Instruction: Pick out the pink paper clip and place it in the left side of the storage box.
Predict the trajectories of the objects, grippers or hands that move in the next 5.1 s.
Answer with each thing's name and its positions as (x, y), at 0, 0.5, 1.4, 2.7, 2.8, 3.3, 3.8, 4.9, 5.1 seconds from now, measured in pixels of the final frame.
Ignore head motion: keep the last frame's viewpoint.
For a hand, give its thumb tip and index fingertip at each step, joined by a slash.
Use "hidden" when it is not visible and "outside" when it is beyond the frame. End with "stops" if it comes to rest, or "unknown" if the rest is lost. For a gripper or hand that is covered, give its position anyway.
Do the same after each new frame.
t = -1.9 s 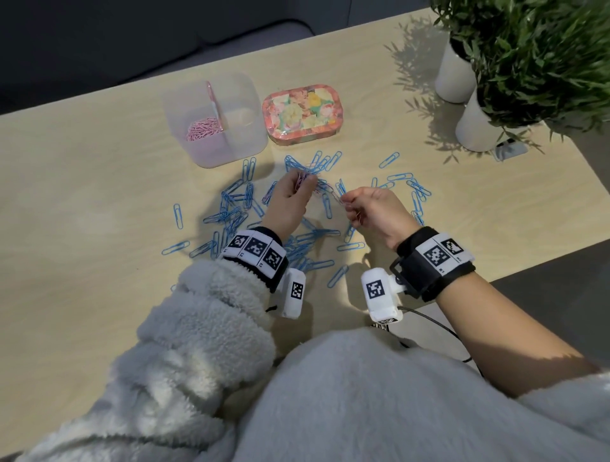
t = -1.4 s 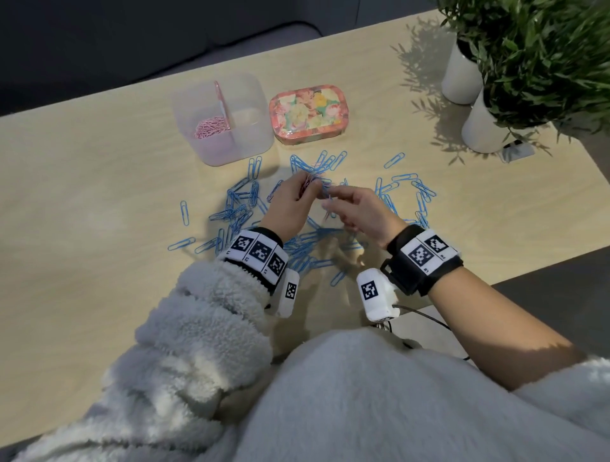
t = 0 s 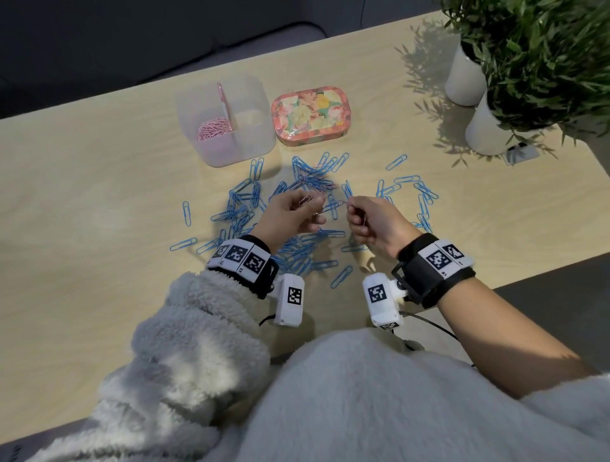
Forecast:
pink paper clip: (310, 197) (298, 211) hidden hidden hidden hidden hidden hidden hidden
left hand: (320, 201)/(324, 201) (317, 213)/(316, 207) (228, 199)/(240, 204) (296, 205)/(289, 201) (292, 207)/(286, 204) (270, 185)/(268, 186) (276, 207)/(271, 206) (307, 178)/(314, 184) (298, 190)/(302, 190)
right hand: (349, 200)/(354, 210) (331, 207)/(343, 219) (210, 102)/(206, 110) (311, 187)/(305, 190) (296, 177)/(291, 174) (317, 195)/(313, 195) (297, 186)/(296, 186) (332, 196)/(333, 194) (333, 199)/(335, 200)

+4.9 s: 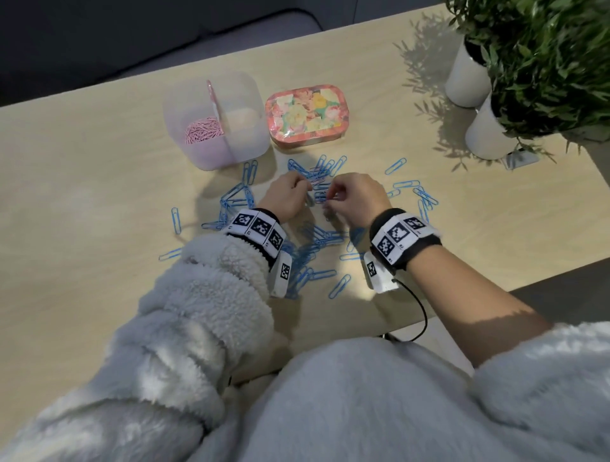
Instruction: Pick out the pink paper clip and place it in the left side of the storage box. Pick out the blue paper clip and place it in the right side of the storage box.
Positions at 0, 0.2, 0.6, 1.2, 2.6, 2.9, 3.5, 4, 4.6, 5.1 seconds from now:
left hand: (304, 184)/(311, 189) (294, 196)/(298, 195) (331, 214)/(329, 206) (283, 181)/(292, 183) (297, 166)/(295, 162) (293, 167)/(292, 163) (315, 182)/(304, 182) (204, 117)/(208, 115) (165, 170)/(177, 156) (197, 263)/(156, 242)
right hand: (329, 202)/(330, 199) (330, 204)/(333, 206) (367, 192)/(362, 195) (343, 195)/(345, 200) (340, 189)/(338, 187) (332, 195)/(335, 198) (346, 168)/(336, 170) (341, 157)/(331, 165) (198, 101)/(181, 112) (249, 159)/(240, 164)

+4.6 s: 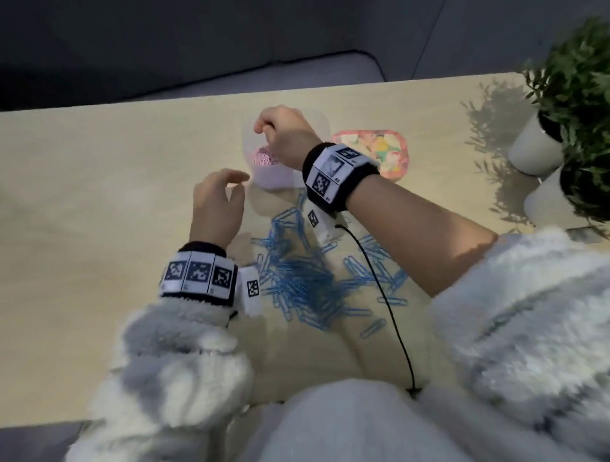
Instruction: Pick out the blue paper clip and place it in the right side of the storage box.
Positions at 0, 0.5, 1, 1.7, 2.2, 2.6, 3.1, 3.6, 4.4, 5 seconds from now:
bunch of blue paper clips: hidden hidden hidden (294, 267) (311, 238) (312, 130) (308, 149) stops
bunch of blue paper clips: hidden hidden hidden (279, 275) (280, 270) (269, 264) hidden hidden hidden hidden
bunch of blue paper clips: hidden hidden hidden hidden hidden hidden hidden hidden (284, 253) (308, 226)
bunch of blue paper clips: hidden hidden hidden hidden hidden hidden hidden hidden (264, 260) (278, 257)
left hand: (236, 185)/(248, 175) (240, 275)/(207, 246) (262, 290)/(257, 264) (282, 285)/(275, 266) (275, 279)/(279, 270) (265, 265)/(269, 259) (294, 140)/(299, 138) (241, 225)/(232, 219) (270, 275)/(259, 250) (276, 262)/(277, 255)
right hand: (278, 130)/(259, 136) (310, 188)/(300, 190) (325, 237)/(312, 228) (293, 280)/(296, 255) (315, 242)/(311, 238) (313, 132)/(317, 133) (348, 144)/(336, 140) (324, 203)/(324, 203) (280, 267)/(280, 241) (311, 227)/(310, 226)

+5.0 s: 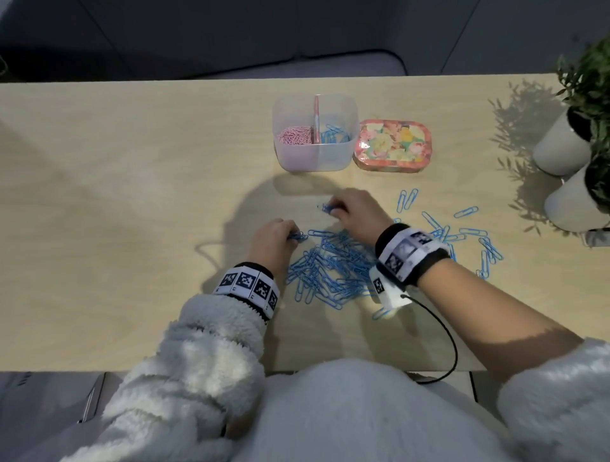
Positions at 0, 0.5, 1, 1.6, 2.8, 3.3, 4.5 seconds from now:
bunch of blue paper clips: (329, 208) (333, 129) hidden hidden hidden hidden hidden
bunch of blue paper clips: (297, 235) (306, 182) (345, 131) hidden hidden hidden hidden
bunch of blue paper clips: hidden hidden hidden (321, 248) (342, 126) hidden hidden
bunch of blue paper clips: hidden hidden hidden (300, 267) (306, 240) (330, 139) hidden
left hand: (295, 240)/(296, 234) (306, 186)/(305, 181) (347, 133)/(341, 118) (316, 277)/(296, 260) (303, 245)/(301, 241) (326, 146)/(324, 141) (305, 281)/(302, 266)
right hand: (332, 209)/(331, 208) (338, 110)/(337, 111) (384, 178)/(370, 181) (316, 249)/(314, 225) (338, 132)/(345, 125) (360, 114)/(350, 114) (318, 293)/(314, 260)

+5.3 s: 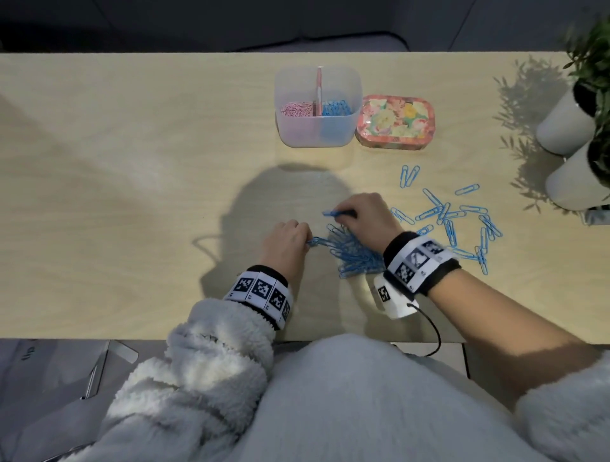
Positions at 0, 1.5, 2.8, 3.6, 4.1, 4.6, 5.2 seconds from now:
bunch of blue paper clips: hidden hidden (335, 225) (334, 200) (354, 103) hidden hidden
left hand: (307, 241)/(306, 236) (333, 187)/(330, 173) (328, 232)/(326, 220) (329, 201)/(330, 200) (344, 102)/(338, 100) (352, 153)/(352, 149) (342, 237)/(344, 230)
right hand: (338, 217)/(333, 215) (411, 175)/(410, 175) (365, 217)/(360, 214) (347, 84)/(349, 84) (478, 201)/(467, 204) (431, 237)/(424, 227) (430, 201)/(426, 192)

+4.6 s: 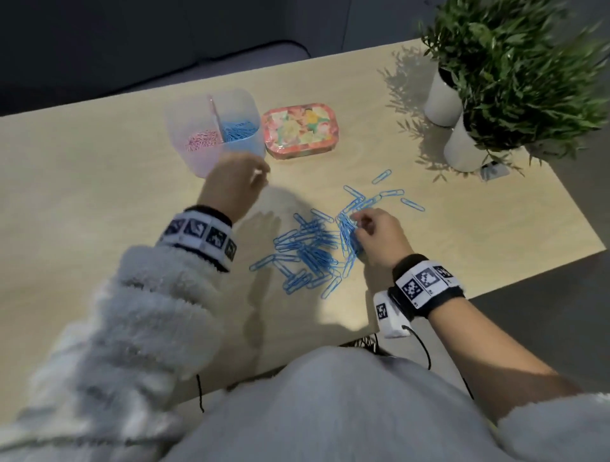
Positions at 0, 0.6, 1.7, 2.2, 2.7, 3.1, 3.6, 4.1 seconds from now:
bunch of blue paper clips: hidden hidden (305, 231) (247, 113) hidden hidden hidden hidden
bunch of blue paper clips: hidden hidden (284, 229) (278, 233) (245, 117) hidden hidden hidden
left hand: (263, 172)/(263, 168) (280, 254)/(281, 247) (271, 239)/(274, 231) (270, 234)/(268, 228) (238, 125)/(235, 121) (251, 133)/(250, 132) (282, 261)/(272, 225) (273, 235)/(274, 231)
right hand: (362, 230)/(354, 222) (352, 196)/(348, 189) (313, 229)/(311, 227) (258, 123)/(262, 124) (355, 156)/(340, 158) (376, 187)/(371, 188) (280, 250)/(283, 222) (294, 249)/(292, 234)

